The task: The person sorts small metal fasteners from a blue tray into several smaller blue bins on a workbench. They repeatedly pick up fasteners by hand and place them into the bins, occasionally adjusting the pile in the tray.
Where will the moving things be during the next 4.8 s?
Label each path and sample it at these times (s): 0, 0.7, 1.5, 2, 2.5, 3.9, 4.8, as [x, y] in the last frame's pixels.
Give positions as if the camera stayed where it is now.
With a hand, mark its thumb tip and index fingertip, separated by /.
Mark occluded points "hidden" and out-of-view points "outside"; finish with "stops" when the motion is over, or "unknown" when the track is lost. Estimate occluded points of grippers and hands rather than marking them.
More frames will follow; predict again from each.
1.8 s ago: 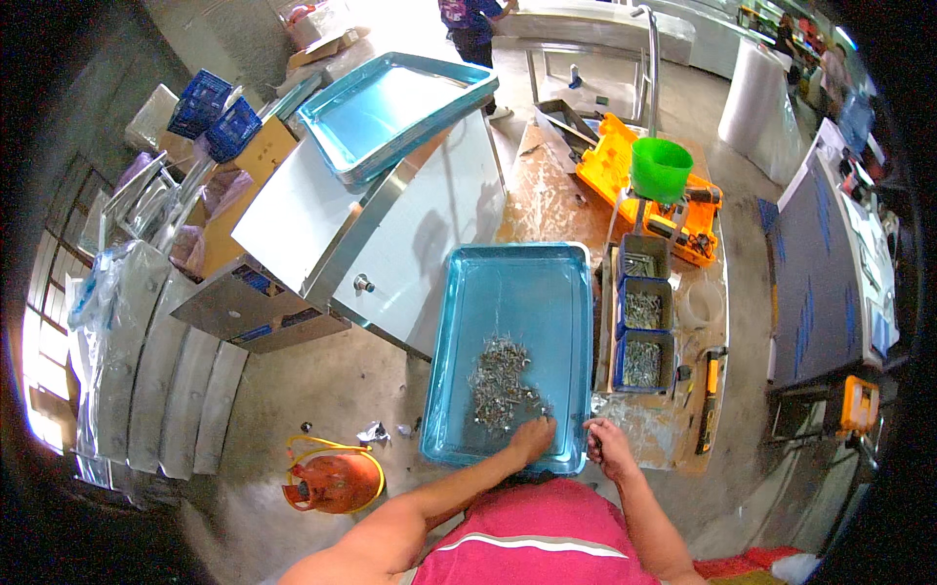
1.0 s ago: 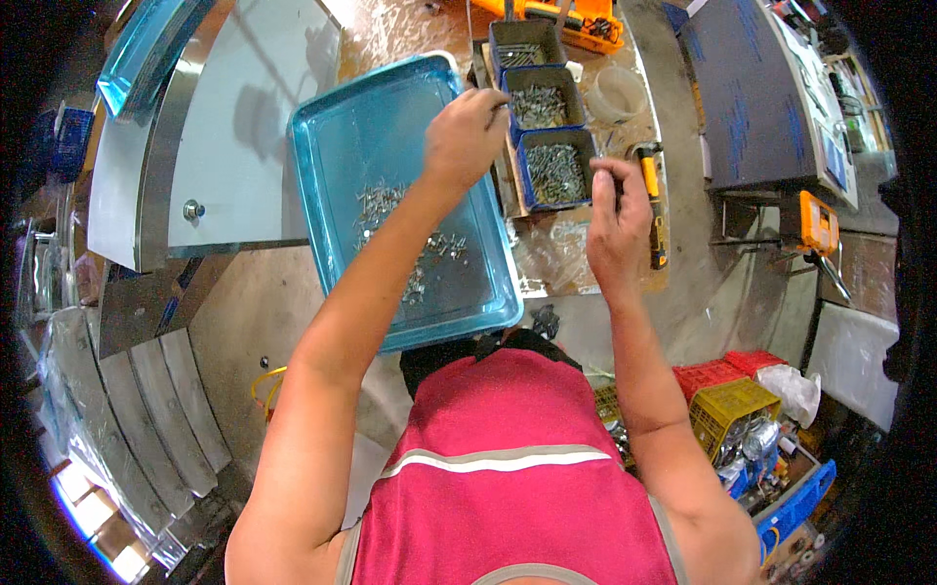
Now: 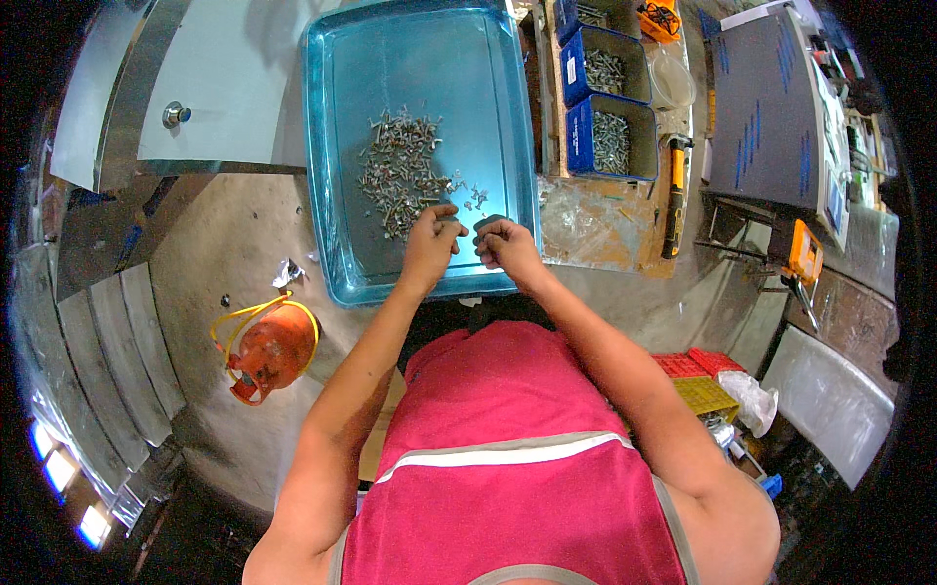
small metal fastener: [480, 238] [487, 218] [600, 210] [637, 195] hidden hidden hidden
left hand: [456, 221]/[456, 219] [463, 216]/[458, 203] [465, 218]/[455, 210] [631, 45]/[623, 46] [463, 163]/[456, 154] [471, 202]/[465, 194] [478, 198]/[474, 187]
right hand: [483, 237]/[479, 231] [488, 217]/[488, 217] [613, 209]/[600, 206] [646, 196]/[634, 201] [604, 172]/[612, 160] [527, 219]/[501, 216] [510, 244]/[498, 241]

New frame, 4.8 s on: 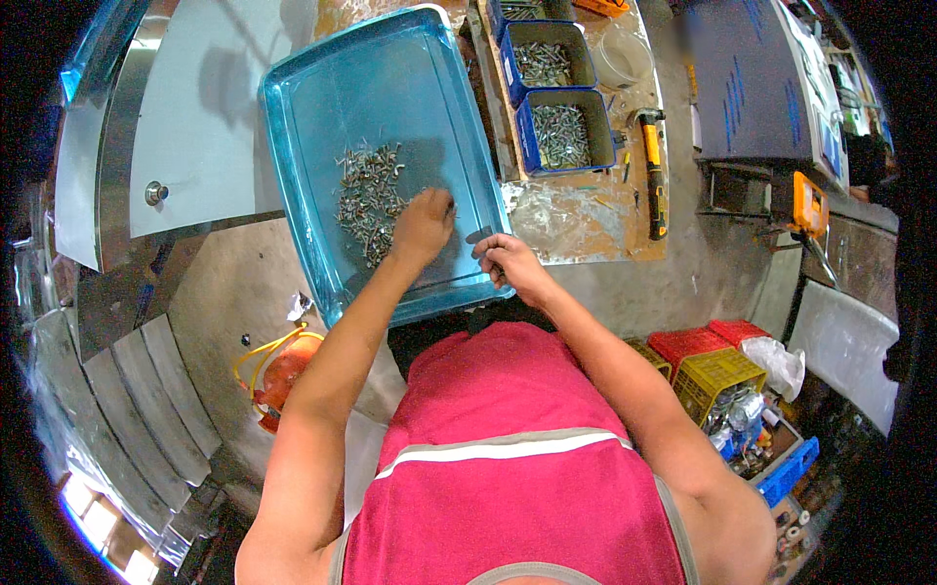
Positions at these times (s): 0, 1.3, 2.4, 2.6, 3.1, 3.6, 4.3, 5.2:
small bunch of metal fasteners: [488, 256] hidden [515, 268] [505, 264] [436, 189] [465, 199] [520, 221] outside
left hand: [452, 213]/[446, 203] [442, 234]/[433, 223] [412, 227]/[403, 218] [413, 233]/[404, 224] [428, 210]/[420, 198] [418, 234]/[410, 220] [419, 179]/[407, 168] [447, 205]/[439, 185]
right hand: [488, 253]/[476, 253] [467, 226]/[457, 232] [512, 254]/[498, 254] [499, 252]/[488, 256] [434, 194]/[434, 187] [429, 186]/[430, 186] [525, 210]/[517, 210] outside

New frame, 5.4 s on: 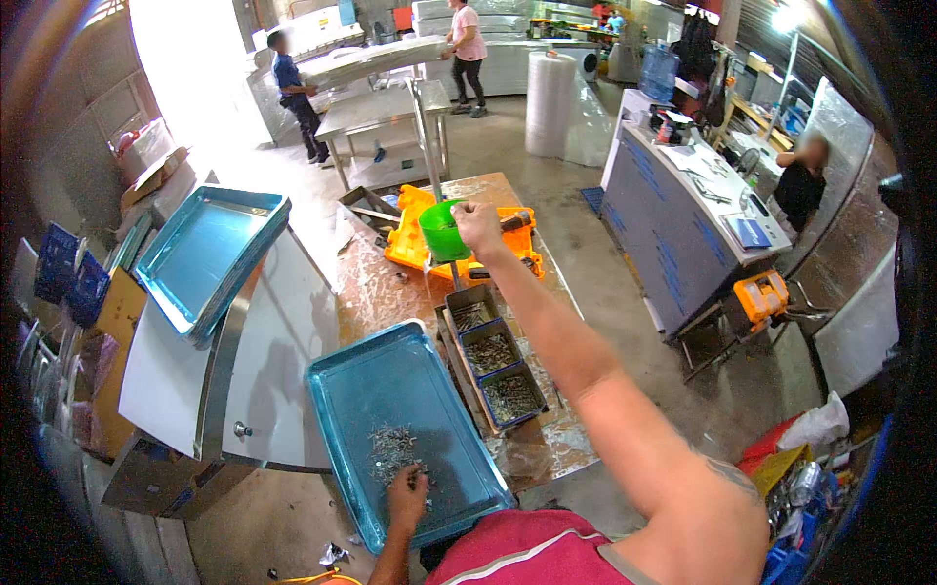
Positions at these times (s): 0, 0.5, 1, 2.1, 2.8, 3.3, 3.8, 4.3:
left hand: [424, 477]/[417, 469] [410, 483]/[404, 477] [427, 485]/[422, 479] [402, 517]/[394, 510] [409, 514]/[400, 506] [422, 521]/[412, 514] stops
right hand: [452, 208]/[451, 214] [488, 365]/[486, 361] [493, 378]/[486, 371] [362, 222]/[375, 210] [370, 197]/[381, 239] [372, 212]/[379, 226] [370, 206]/[381, 233] [380, 221]/[386, 207]

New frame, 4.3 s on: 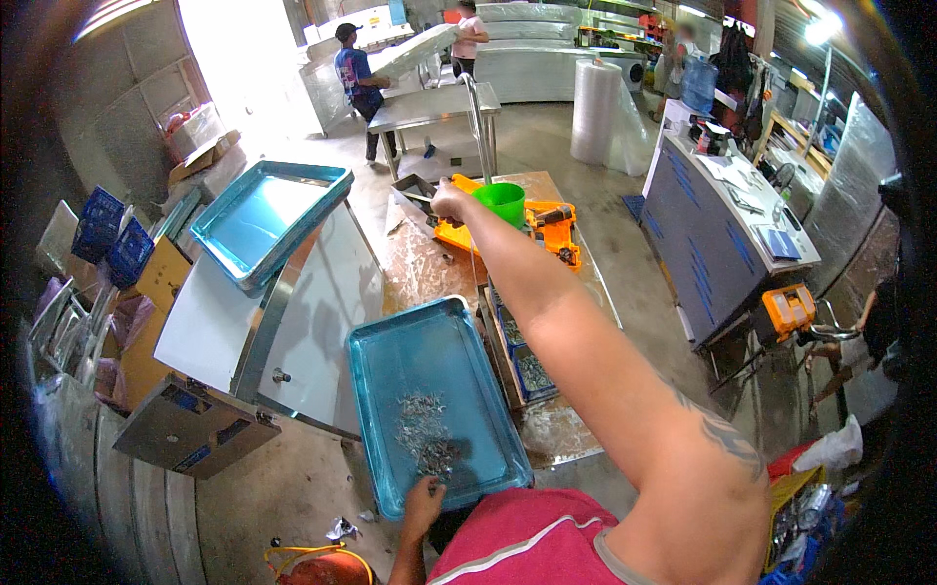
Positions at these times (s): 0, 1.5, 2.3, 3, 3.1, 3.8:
left hand: [444, 487]/[435, 478] [458, 483]/[451, 475] [489, 447]/[485, 438] [465, 472]/[458, 466] [464, 473]/[458, 465] [436, 471]/[432, 463]
right hand: [433, 199]/[439, 188] [433, 305]/[422, 290] [534, 495]/[525, 487] [499, 502]/[494, 503] [497, 504]/[491, 506] [515, 452]/[509, 454]

